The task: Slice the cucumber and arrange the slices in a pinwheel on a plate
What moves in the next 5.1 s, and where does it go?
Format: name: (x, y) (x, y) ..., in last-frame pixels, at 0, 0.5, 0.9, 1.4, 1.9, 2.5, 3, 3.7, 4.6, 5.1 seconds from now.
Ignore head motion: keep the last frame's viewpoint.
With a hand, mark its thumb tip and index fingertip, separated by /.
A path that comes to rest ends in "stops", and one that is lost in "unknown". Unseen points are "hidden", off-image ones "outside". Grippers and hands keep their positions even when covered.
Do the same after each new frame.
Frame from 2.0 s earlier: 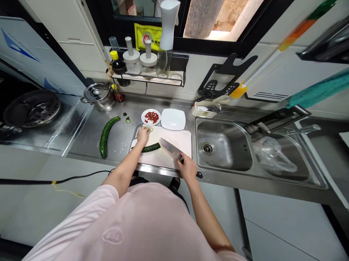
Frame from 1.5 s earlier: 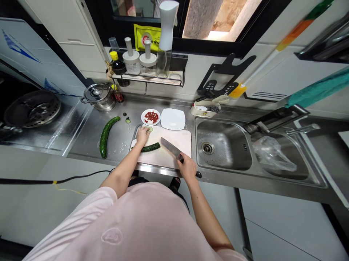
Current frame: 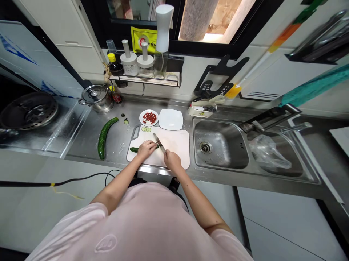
right hand: (165, 154)/(166, 155) (165, 154)/(166, 155) (167, 157)/(167, 157) (170, 161)/(169, 161) (168, 158)/(167, 158) (167, 157)/(166, 158) (165, 154)/(164, 154) stops

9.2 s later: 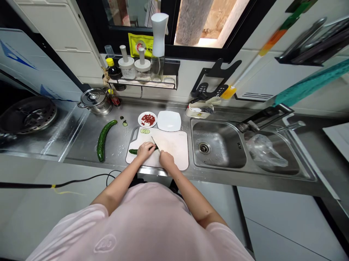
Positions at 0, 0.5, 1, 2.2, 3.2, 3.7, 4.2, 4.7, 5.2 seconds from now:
kitchen knife with black handle: (158, 149) (160, 152) (158, 149) (163, 158) (168, 152) (169, 153) (171, 154) (171, 155) (174, 155)
thin cucumber slice: hidden hidden hidden hidden hidden (160, 145) (161, 147) (158, 142) (149, 132)
left hand: (155, 147)/(156, 147) (155, 147)/(156, 147) (155, 147)/(156, 147) (155, 147)/(156, 147) (155, 147)/(156, 145) (150, 142)/(151, 138) (160, 148)/(161, 145) (157, 142)/(157, 142) (147, 134)/(148, 131)
right hand: (163, 156)/(161, 155) (165, 161)/(164, 160) (163, 156)/(161, 155) (168, 166)/(167, 165) (172, 160)/(173, 160) (173, 159)/(174, 155) (174, 160)/(176, 154) (178, 161)/(178, 155) (181, 161)/(181, 156)

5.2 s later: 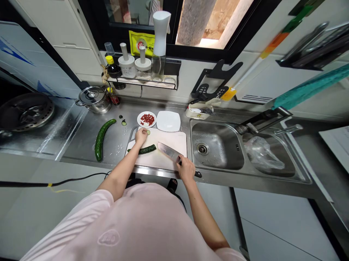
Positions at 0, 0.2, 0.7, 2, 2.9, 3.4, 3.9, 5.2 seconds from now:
kitchen knife with black handle: (173, 155) (173, 154) (172, 153) (171, 153) (165, 149) (160, 149) (159, 150) (160, 153)
left hand: (146, 133)/(147, 131) (145, 132)/(147, 130) (147, 134)/(148, 132) (146, 139)/(147, 138) (150, 147)/(151, 146) (154, 148)/(155, 147) stops
right hand: (179, 162)/(179, 157) (179, 162)/(179, 157) (178, 162)/(178, 157) (177, 160)/(177, 155) (168, 156)/(168, 156) (164, 158)/(164, 157) (164, 157)/(164, 157) (166, 161)/(164, 161)

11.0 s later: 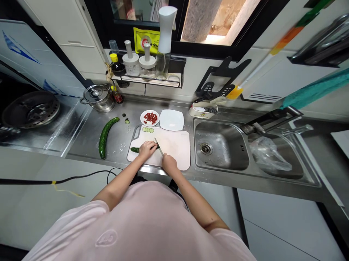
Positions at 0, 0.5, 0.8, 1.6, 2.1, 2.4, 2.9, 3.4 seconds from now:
right hand: (166, 159)/(164, 159) (165, 158)/(164, 157) (167, 161)/(165, 160) (166, 161)/(165, 160) (165, 156)/(163, 155) (164, 155)/(162, 154) (167, 162)/(166, 161) (169, 166)/(168, 165)

